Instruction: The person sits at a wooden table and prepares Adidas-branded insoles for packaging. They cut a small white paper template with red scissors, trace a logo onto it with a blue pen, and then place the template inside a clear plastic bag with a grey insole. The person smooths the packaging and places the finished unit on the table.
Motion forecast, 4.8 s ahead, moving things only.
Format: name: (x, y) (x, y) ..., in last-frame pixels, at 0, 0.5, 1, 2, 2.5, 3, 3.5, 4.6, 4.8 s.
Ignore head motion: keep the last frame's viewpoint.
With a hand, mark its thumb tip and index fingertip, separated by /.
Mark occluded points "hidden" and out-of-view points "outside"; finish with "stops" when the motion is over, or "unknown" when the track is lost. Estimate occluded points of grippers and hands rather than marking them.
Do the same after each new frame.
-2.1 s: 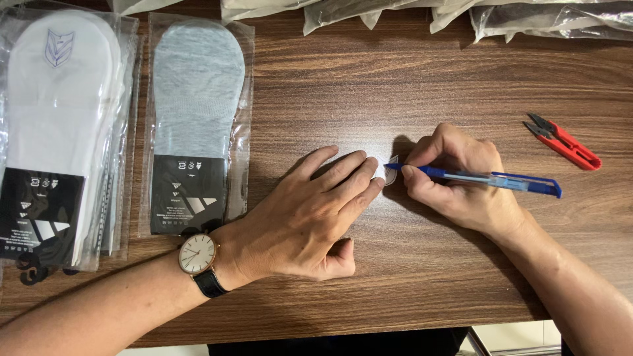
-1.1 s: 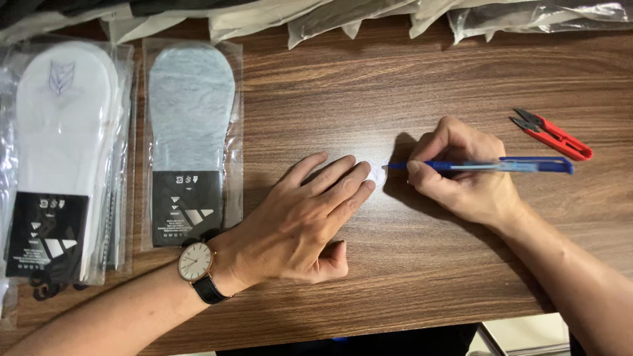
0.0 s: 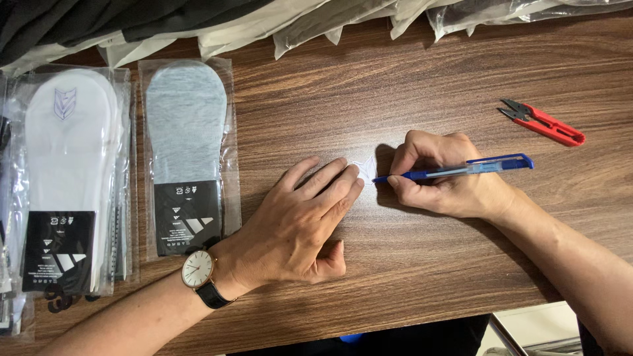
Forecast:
blue pen: (454, 171) (455, 163) (455, 162) (436, 177) (433, 176) (445, 181) (448, 182) (452, 172) (443, 187)
right hand: (392, 185)/(406, 178) (394, 169)/(411, 165) (396, 168)/(411, 164) (383, 182)/(394, 175) (380, 182)/(393, 173) (387, 183)/(402, 178) (391, 186)/(406, 180) (394, 170)/(409, 164) (387, 184)/(402, 175)

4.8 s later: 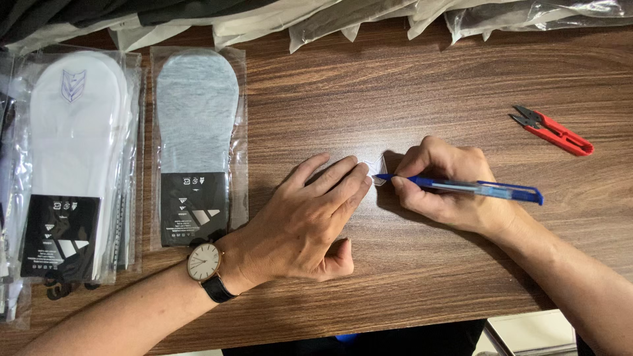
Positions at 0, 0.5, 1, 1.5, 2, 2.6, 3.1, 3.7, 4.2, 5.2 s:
blue pen: (459, 187) (450, 184) (463, 186) (464, 187) (459, 175) (458, 175) (436, 152) stops
small white paper template: (375, 171) (375, 171) (375, 170) (375, 169) (376, 171) (377, 172) (386, 181) (395, 186) (400, 182) (400, 182)
light grey Adidas insole in clear bag: (197, 148) (197, 148) (197, 148) (197, 148) (197, 148) (197, 148) (197, 148) (197, 148) (237, 222) (259, 182)
left hand: (341, 240)/(360, 184) (341, 239)/(359, 182) (342, 241)/(359, 183) (338, 238)/(360, 179) (338, 239)/(361, 181) (339, 240)/(363, 181) (342, 242)/(370, 185) (278, 195)/(282, 174) (282, 324)/(250, 273) (209, 212)/(191, 194)
right hand: (397, 184)/(412, 176) (391, 184)/(403, 174) (397, 188)/(413, 180) (401, 189)/(416, 182) (397, 175)/(411, 168) (398, 174)/(412, 166) (466, 110)/(453, 95) (401, 202)/(395, 182) (390, 308)/(380, 264) outside

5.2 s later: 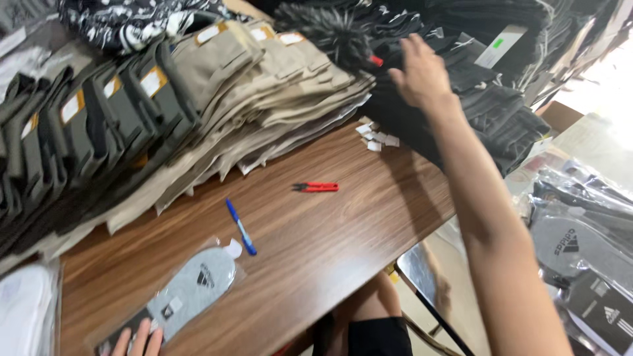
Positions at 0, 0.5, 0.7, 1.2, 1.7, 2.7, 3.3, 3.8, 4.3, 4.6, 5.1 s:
light grey Adidas insole in clear bag: (173, 305) (171, 313) (170, 316) (168, 326) (150, 340) (149, 346) outside (138, 333) (144, 325) (146, 333) (154, 323)
grey feather duster with red handle: (326, 36) (316, 22) (321, 10) (211, 235) (206, 260) (212, 248) (210, 250) (411, 64) hidden hidden hidden
right hand: (392, 72)/(407, 39) (343, 56)/(359, 24) (349, 41)/(365, 17) (313, 230)/(288, 185) (315, 269)/(287, 246) (316, 266)/(285, 236) (315, 275)/(282, 249) (447, 89)/(445, 44) (313, 135)/(298, 115) (226, 279)/(198, 270) (198, 312)/(153, 296)

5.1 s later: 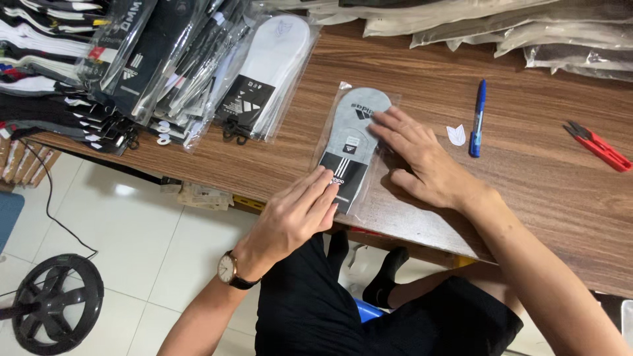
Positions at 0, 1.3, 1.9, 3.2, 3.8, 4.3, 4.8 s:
small white paper template: (456, 134) (456, 134) (456, 134) (439, 165) (421, 198) (403, 229) (412, 219)
light grey Adidas insole in clear bag: (352, 148) (339, 195) (309, 167) (364, 146) (368, 146) (380, 142) (387, 147)
left hand: (333, 207)/(333, 186) (277, 173)/(278, 170) (238, 151)/(239, 156) (357, 250)/(381, 217) (377, 213)/(378, 202) (396, 209)/(403, 196) (408, 216)/(413, 205)
right hand: (388, 171)/(372, 127) (394, 179)/(393, 164) (487, 167)/(474, 164) (426, 215)/(448, 169) (490, 261)/(494, 256) (415, 238)/(420, 229) (413, 230)/(419, 216)

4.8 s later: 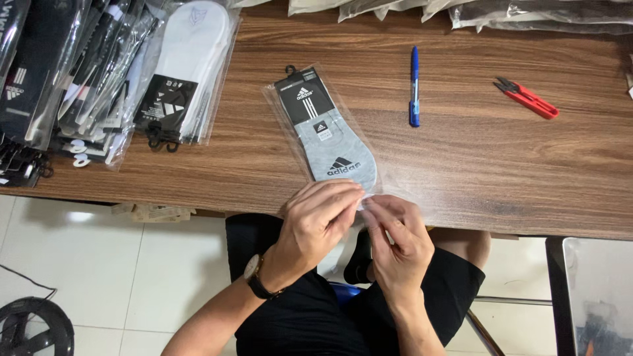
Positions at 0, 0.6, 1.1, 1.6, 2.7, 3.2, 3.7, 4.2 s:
small white paper template: (364, 203) (362, 189) (347, 174) (332, 173) hidden hidden hidden hidden
light grey Adidas insole in clear bag: (324, 132) (325, 135) (326, 134) (318, 137) (374, 133) (298, 142) (288, 151) (324, 141)
left hand: (357, 202)/(360, 190) (373, 230)/(379, 215) (372, 238)/(379, 222) (356, 281)/(364, 209) (310, 192)/(294, 148) (347, 223)/(336, 179) (314, 248)/(306, 204) (290, 236)/(256, 197)
right hand: (366, 214)/(369, 199) (367, 237)/(368, 210) (334, 247)/(350, 197) (366, 274)/(362, 242) (439, 157)/(456, 137) (356, 196)/(347, 157) (320, 201)/(325, 156) (356, 206)/(353, 182)

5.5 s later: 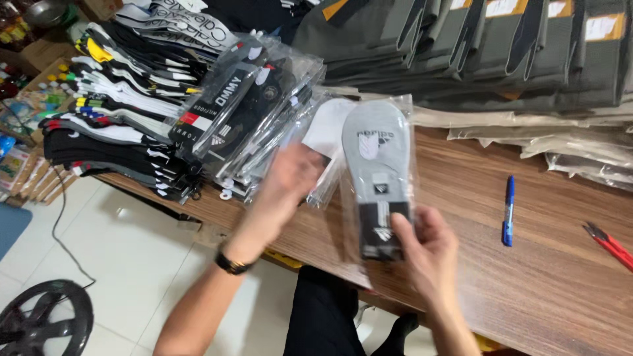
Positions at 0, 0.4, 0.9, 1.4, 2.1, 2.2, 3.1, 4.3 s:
small white paper template: (369, 146) (331, 119) hidden hidden hidden hidden (345, 111) (345, 111)
light grey Adidas insole in clear bag: (379, 180) (318, 149) (337, 126) hidden hidden hidden (323, 141) (323, 141)
darker grey Adidas insole in clear bag: hidden hidden hidden outside outside outside (528, 334) (510, 313)
left hand: (322, 174)/(317, 145) (301, 140)/(294, 121) (331, 160)/(324, 132) unknown
right hand: (396, 219)/(397, 206) (395, 245)/(391, 226) (401, 250)/(402, 239) outside outside outside outside/(564, 302) (562, 335)/(556, 307)

